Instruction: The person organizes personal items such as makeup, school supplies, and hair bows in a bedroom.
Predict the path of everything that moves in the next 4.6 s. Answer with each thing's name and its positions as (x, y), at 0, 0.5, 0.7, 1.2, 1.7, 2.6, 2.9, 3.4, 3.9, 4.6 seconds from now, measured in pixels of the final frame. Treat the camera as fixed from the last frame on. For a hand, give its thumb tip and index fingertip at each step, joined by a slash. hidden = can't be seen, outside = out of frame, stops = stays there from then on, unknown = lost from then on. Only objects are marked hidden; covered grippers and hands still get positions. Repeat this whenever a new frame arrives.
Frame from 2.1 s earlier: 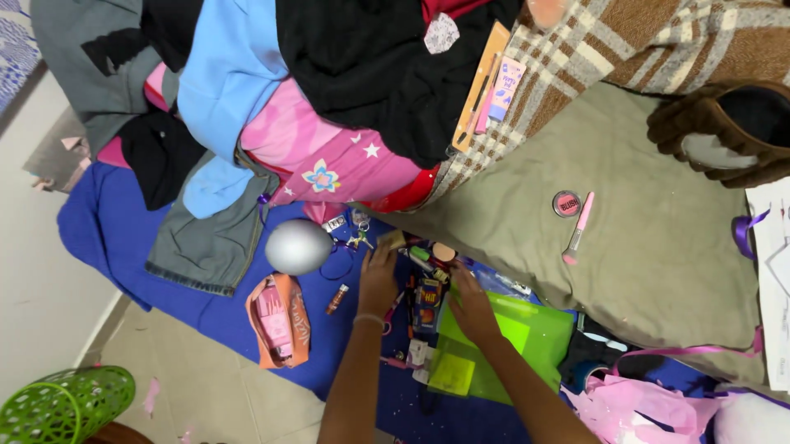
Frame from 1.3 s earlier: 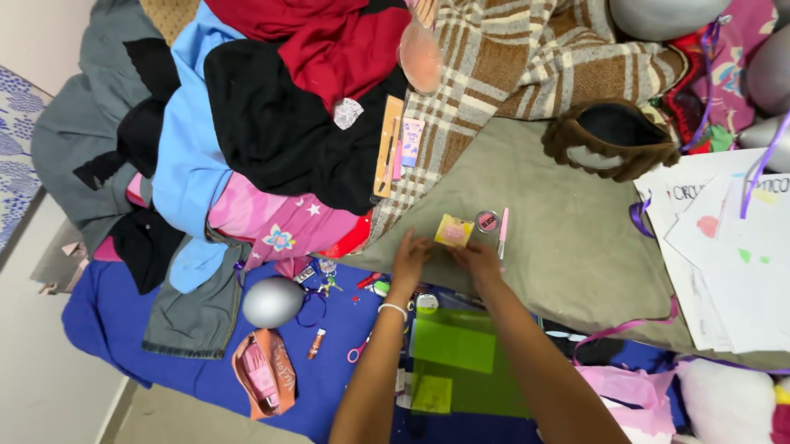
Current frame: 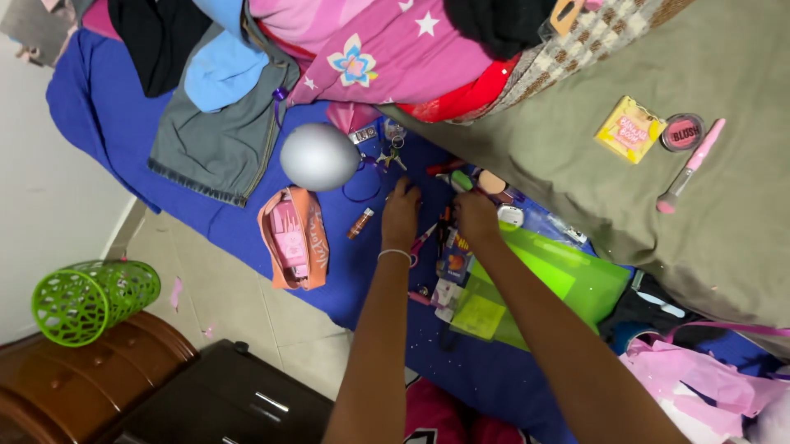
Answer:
left hand: (415, 202)/(418, 197) (433, 207)/(432, 191) (435, 224)/(435, 201) outside outside outside outside outside unknown
right hand: (453, 210)/(455, 204) (445, 202)/(454, 196) (437, 209)/(442, 203) outside/(190, 442) outside outside outside outside outside outside

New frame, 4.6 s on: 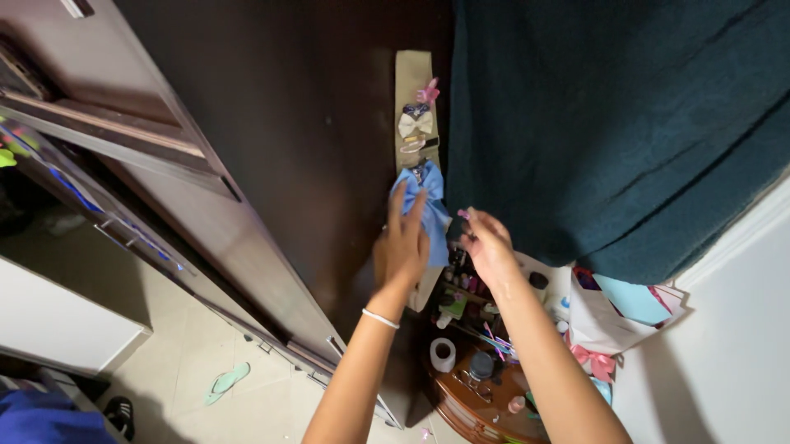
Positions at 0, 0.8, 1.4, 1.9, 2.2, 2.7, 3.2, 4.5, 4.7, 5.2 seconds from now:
tiny pink-purple hair clip: (464, 213) (439, 217) hidden hidden hidden hidden (434, 252) (419, 191) (413, 192) (410, 199)
large light blue hair bow: (422, 207) (422, 207) (423, 224) (419, 262) (418, 264) (423, 255) (418, 251) stops
left hand: (418, 230)/(423, 194) (428, 219)/(431, 211) (404, 209)/(402, 202) (393, 232)/(390, 227) (391, 239)/(388, 234) (414, 251)/(403, 234) (433, 258)/(430, 248) (402, 264)/(401, 250) (401, 265)/(401, 251) (397, 271)/(398, 245)
right hand: (473, 217)/(474, 216) (451, 201)/(439, 206) (423, 198)/(419, 197) (421, 235)/(421, 234) (421, 236)/(420, 235) (441, 248)/(457, 215) (448, 249)/(437, 253) (423, 191)/(420, 193) (418, 191)/(411, 194) (429, 243)/(425, 231)

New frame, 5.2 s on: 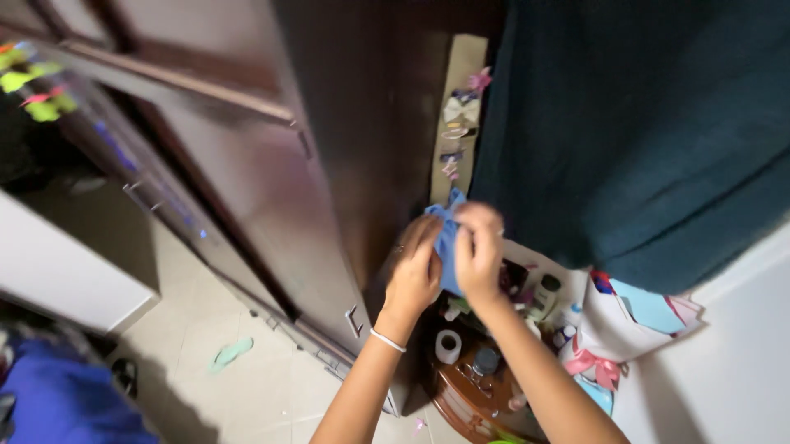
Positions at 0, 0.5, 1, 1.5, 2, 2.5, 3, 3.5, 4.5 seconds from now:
left hand: (432, 245)/(437, 219) (240, 375)/(226, 358) outside outside outside outside outside outside outside
right hand: (467, 220)/(464, 208) (230, 402)/(191, 394) outside outside outside outside outside outside outside

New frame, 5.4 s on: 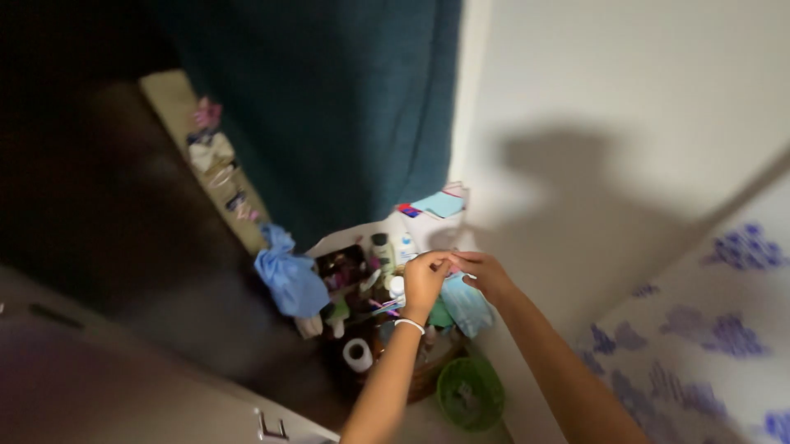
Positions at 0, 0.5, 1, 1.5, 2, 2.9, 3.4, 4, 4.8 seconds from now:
tiny red hair clip: (421, 310) (372, 244) (323, 229) (267, 211) (266, 217) hidden hidden hidden hidden
left hand: (450, 262)/(451, 256) (374, 245)/(368, 241) (350, 271)/(348, 259) (344, 304)/(337, 289) (334, 301)/(329, 292) (426, 309)/(428, 293) (473, 385)/(489, 364) outside/(441, 437) (434, 412)/(444, 396)
right hand: (456, 260)/(452, 260) (375, 243)/(371, 245) (313, 198)/(306, 195) (273, 208)/(264, 211) (274, 216)/(264, 216) (451, 283)/(442, 283) (558, 431)/(555, 429) outside outside

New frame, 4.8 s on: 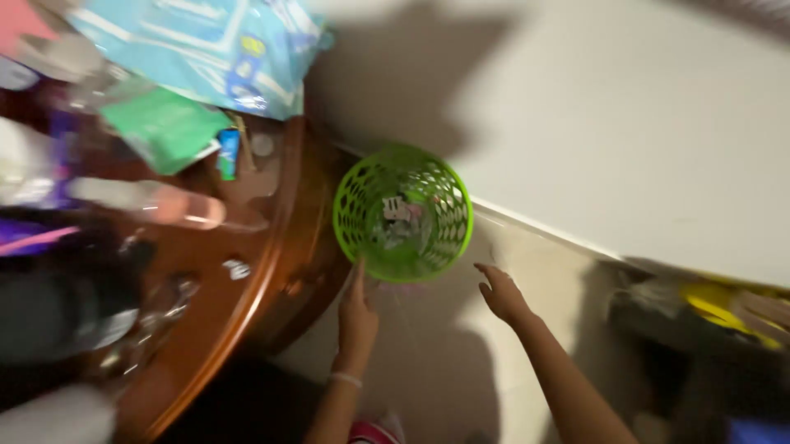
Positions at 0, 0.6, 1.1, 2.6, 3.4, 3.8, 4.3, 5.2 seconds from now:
green plastic wastebasket: (402, 215) (404, 260) (418, 259) (440, 258) (448, 252) (437, 238) (422, 265) hidden
left hand: (366, 299)/(360, 261) (364, 325)/(363, 313) (376, 320)/(371, 306) (399, 331)/(402, 296) (407, 315)/(405, 284) (413, 309)/(401, 274) (404, 320)/(401, 277) unknown
right hand: (481, 283)/(476, 263) (447, 216)/(440, 213) (444, 188)/(441, 189) (439, 262)/(439, 260) (422, 260)/(425, 252) (423, 249)/(428, 242) (443, 272)/(444, 264) unknown

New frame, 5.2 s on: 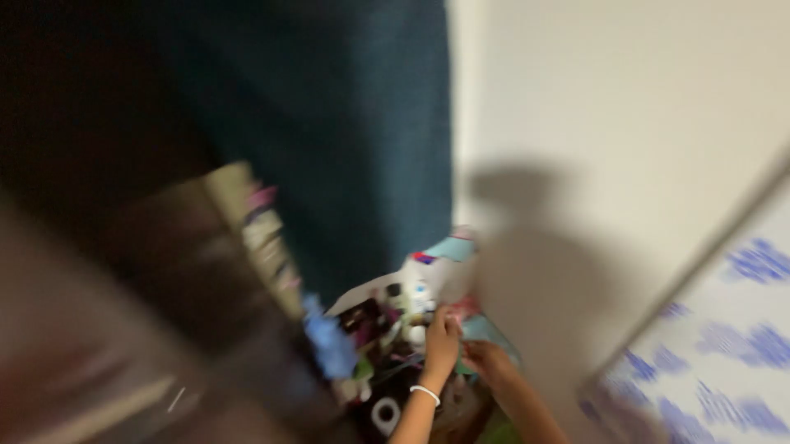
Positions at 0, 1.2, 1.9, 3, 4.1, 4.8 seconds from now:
tiny red hair clip: hidden hidden (369, 314) (302, 276) (304, 286) (300, 284)
large light blue hair bow: (328, 342) (328, 342) (328, 342) (328, 342) (318, 317) (316, 309)
left hand: (452, 316)/(452, 312) (393, 334)/(387, 328) (383, 316)/(373, 309) (356, 348)/(333, 339) (332, 325)/(297, 311) (331, 323)/(293, 308)
right hand: (471, 344)/(466, 341) (393, 326)/(386, 331) (369, 306)/(362, 315) (301, 267)/(308, 279) (305, 280)/(302, 294) (314, 273)/(297, 285)

